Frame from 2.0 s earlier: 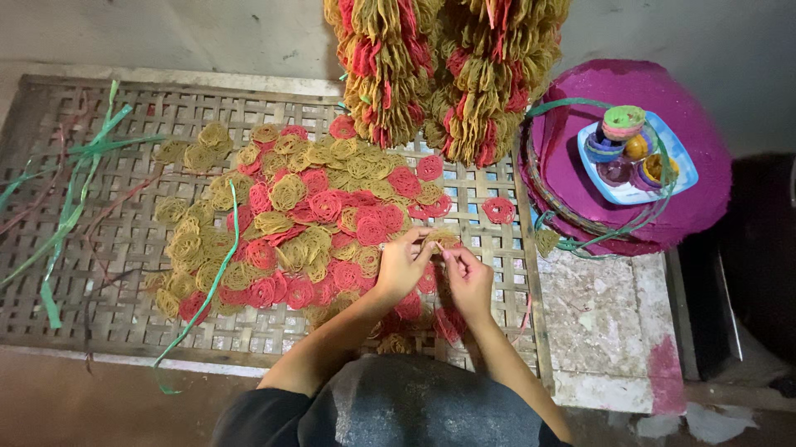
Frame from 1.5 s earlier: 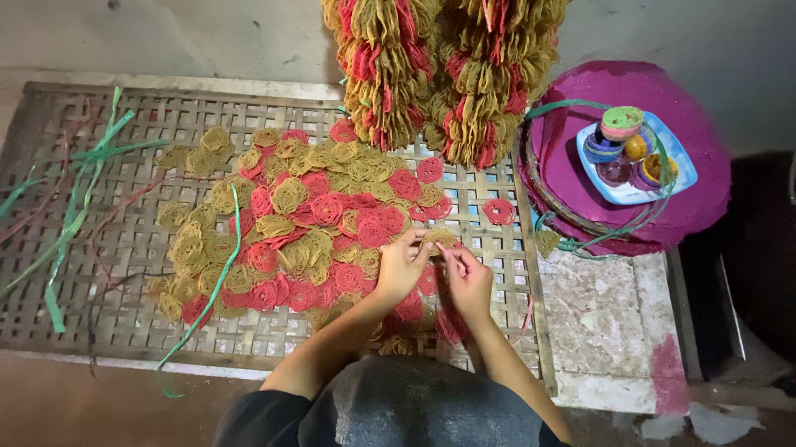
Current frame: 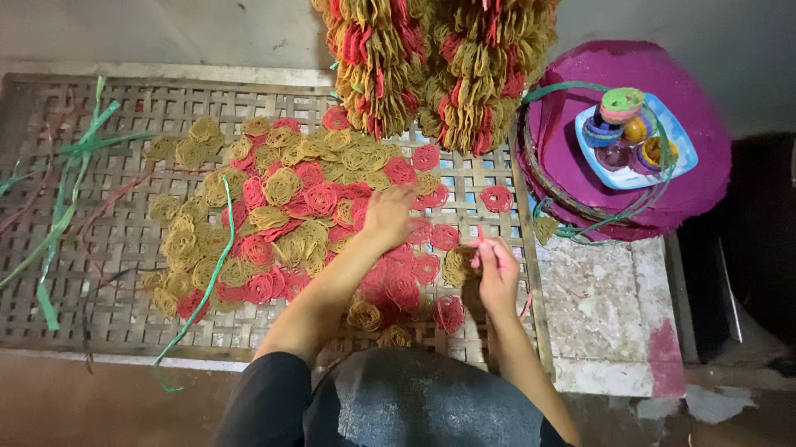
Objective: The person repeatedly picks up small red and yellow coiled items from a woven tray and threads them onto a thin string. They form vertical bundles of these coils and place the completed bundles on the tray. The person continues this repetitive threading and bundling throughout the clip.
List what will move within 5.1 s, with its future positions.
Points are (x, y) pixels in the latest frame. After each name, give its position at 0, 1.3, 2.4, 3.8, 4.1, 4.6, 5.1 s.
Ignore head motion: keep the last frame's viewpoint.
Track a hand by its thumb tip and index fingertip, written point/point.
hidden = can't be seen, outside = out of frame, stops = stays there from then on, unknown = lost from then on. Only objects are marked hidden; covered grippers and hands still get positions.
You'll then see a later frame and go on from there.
thin red string with threaded coils: (461, 264) (447, 274) (455, 263) (448, 258) (449, 256) (436, 258) (431, 270)
yellow coil: hidden hidden (412, 217) (446, 237) hidden hidden hidden
yellow coil: hidden hidden hidden hidden hidden (399, 196) (415, 219)
left hand: (418, 221)/(424, 190) (417, 239)/(415, 239) (413, 229)/(415, 202) (453, 235)/(465, 226) (396, 188)/(404, 155) (398, 185)/(406, 177) (406, 216)/(419, 206)
right hand: (483, 246)/(471, 246) (442, 243)/(443, 245) (468, 241)/(458, 240) (469, 236)/(476, 217) (468, 233)/(458, 233) (439, 234)/(436, 232) (431, 236)/(431, 238)

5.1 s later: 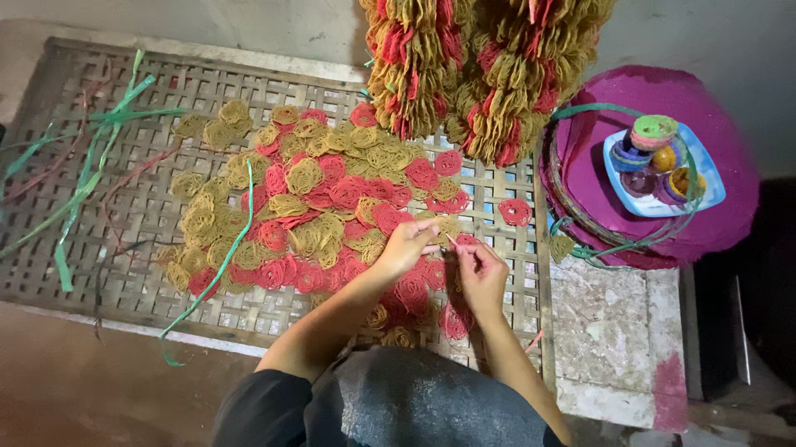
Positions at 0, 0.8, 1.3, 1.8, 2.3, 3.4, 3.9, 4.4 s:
yellow coil: (445, 230) (446, 231) (451, 235) (473, 259) hidden hidden hidden hidden
red coil: hidden hidden hidden hidden (433, 238) (472, 263) hidden hidden
left hand: (438, 226)/(449, 218) (440, 235)/(453, 223) (440, 241)/(457, 231) (478, 248)/(486, 238) (429, 285)/(433, 258) (468, 253)/(477, 245) (459, 253)/(475, 230) (441, 220)/(440, 215)
right hand: (461, 248)/(461, 250) (458, 244)/(460, 245) (458, 246)/(460, 248) (486, 257)/(496, 239) (469, 262)/(464, 252) (486, 265)/(500, 246) (485, 264)/(482, 253) (471, 260)/(470, 259)

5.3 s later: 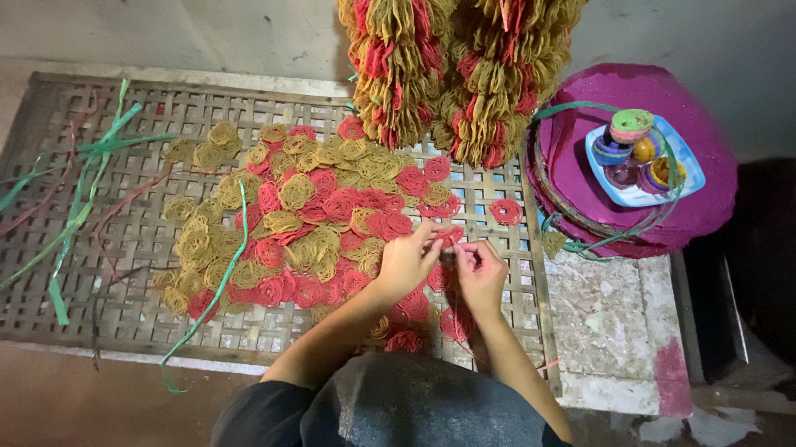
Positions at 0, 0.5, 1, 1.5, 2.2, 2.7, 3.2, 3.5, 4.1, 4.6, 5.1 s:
thin red string with threaded coils: (455, 278) (458, 284) (468, 276) (467, 270) (454, 278) (461, 277) (450, 285) (423, 294) (343, 344) (382, 363) (386, 350)
red coil: (449, 235) (458, 244) (477, 265) hidden hidden hidden hidden hidden hidden hidden hidden
red coil: hidden hidden hidden (441, 281) (441, 243) (473, 267) hidden hidden hidden hidden hidden
left hand: (441, 242)/(442, 227) (447, 253)/(455, 234) (468, 248)/(481, 243) (437, 293)/(454, 266) (432, 240)/(446, 229) (448, 246)/(462, 232) (426, 240)/(436, 228) (380, 241)/(389, 229) (282, 260)/(297, 253) (321, 313)/(334, 304) (317, 335)/(322, 332)
right hand: (459, 246)/(461, 248) (465, 255)/(464, 254) (498, 257)/(505, 242) (490, 257)/(481, 251) (458, 259)/(460, 259) (496, 263)/(498, 256) (443, 317)/(450, 317) (422, 321)/(433, 322) (385, 337)/(397, 342) (414, 349)/(421, 344) (309, 346)/(314, 315)

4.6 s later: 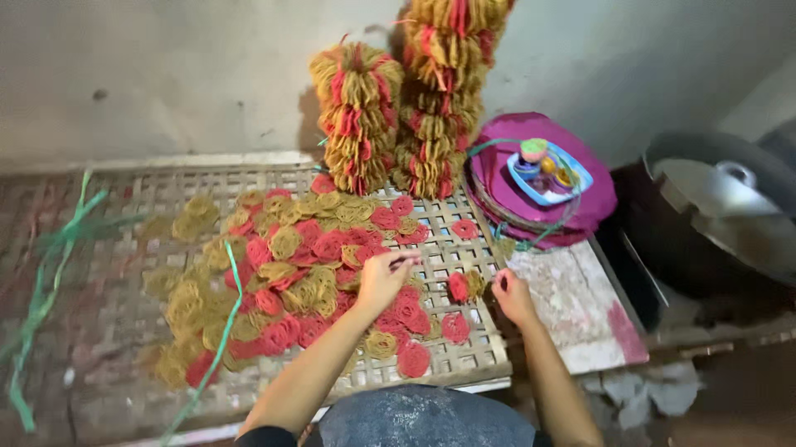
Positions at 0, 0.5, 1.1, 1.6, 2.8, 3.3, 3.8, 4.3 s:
thin red string with threaded coils: (466, 287) (464, 280) (443, 277) (443, 272) stops
yellow coil: hidden hidden hidden (360, 277) (402, 266) hidden hidden hidden
yellow coil: hidden hidden hidden hidden hidden (360, 292) (385, 287) (385, 287)
left hand: (410, 261)/(417, 253) (402, 290)/(404, 288) (380, 295)/(386, 297) (360, 274)/(362, 264) (400, 272)/(404, 257) (361, 295)/(366, 286) (375, 283)/(381, 268) (381, 292)/(386, 273)
right hand: (487, 269)/(490, 265) (405, 291)/(401, 268) (389, 300)/(390, 297) (385, 285)/(387, 284) (418, 275)/(414, 275) (400, 288)/(399, 284) stops

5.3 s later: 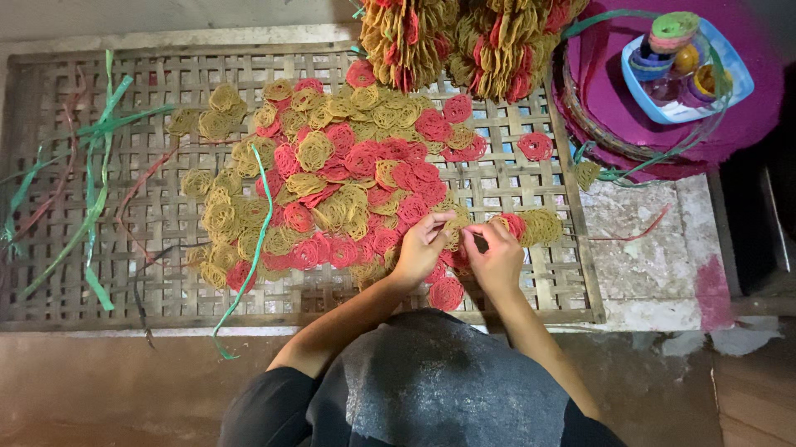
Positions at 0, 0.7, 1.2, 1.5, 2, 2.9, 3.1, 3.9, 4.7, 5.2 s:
yellow coil: (451, 230) (479, 222) (494, 236) hidden hidden hidden hidden hidden hidden hidden
yellow coil: hidden hidden hidden hidden (425, 226) (462, 227) (490, 237) hidden hidden hidden
yellow coil: hidden hidden hidden hidden hidden hidden hidden hidden (454, 204) (473, 216)
left hand: (449, 231)/(453, 216) (475, 217)/(484, 214) (484, 222)/(489, 220) (415, 260)/(426, 243) (418, 217)/(434, 206) (457, 230)/(468, 219) (470, 227)/(481, 220) (457, 221)/(459, 209) (447, 205)/(455, 192) (463, 211)/(478, 207)
right hand: (464, 232)/(470, 229) (491, 225)/(488, 223) (501, 223)/(507, 211) (505, 222)/(497, 230) (460, 235)/(460, 244) (470, 233)/(476, 229) (485, 233)/(490, 218) (502, 228)/(497, 221) (478, 225)/(480, 226) (480, 222)/(482, 220)

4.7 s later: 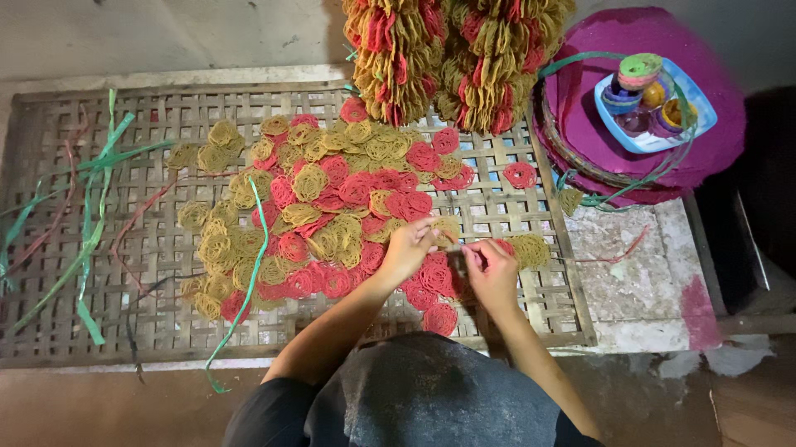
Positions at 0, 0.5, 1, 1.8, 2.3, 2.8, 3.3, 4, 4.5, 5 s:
thin red string with threaded coils: (520, 251) (521, 249) (514, 255) (524, 254) (524, 252) (524, 252) (524, 252) (519, 255) (507, 261) (528, 251)
yellow coil: (444, 230) (461, 240) (483, 260) hidden hidden hidden hidden hidden hidden hidden
yellow coil: hidden hidden hidden (440, 236) (447, 231) (472, 239) (468, 242) (485, 260) hidden hidden
yellow coil: hidden hidden hidden hidden hidden hidden hidden hidden (464, 283) (445, 246)
left hand: (437, 231)/(445, 218) (452, 236)/(466, 232) (475, 243)/(480, 219) (432, 251)/(444, 230) (440, 234)/(451, 220) (461, 245)/(476, 233) (462, 246)/(475, 236) (482, 250)/(484, 244) (465, 296)/(472, 275) (441, 246)/(440, 243)
right hand: (467, 249)/(469, 249) (468, 246)/(470, 244) (496, 242)/(490, 235) (467, 246)/(467, 247) (467, 247)/(468, 249) (475, 243)/(478, 248) (470, 245)/(479, 258) (504, 253)/(503, 235) (516, 243)/(514, 238) (476, 257)/(473, 252)

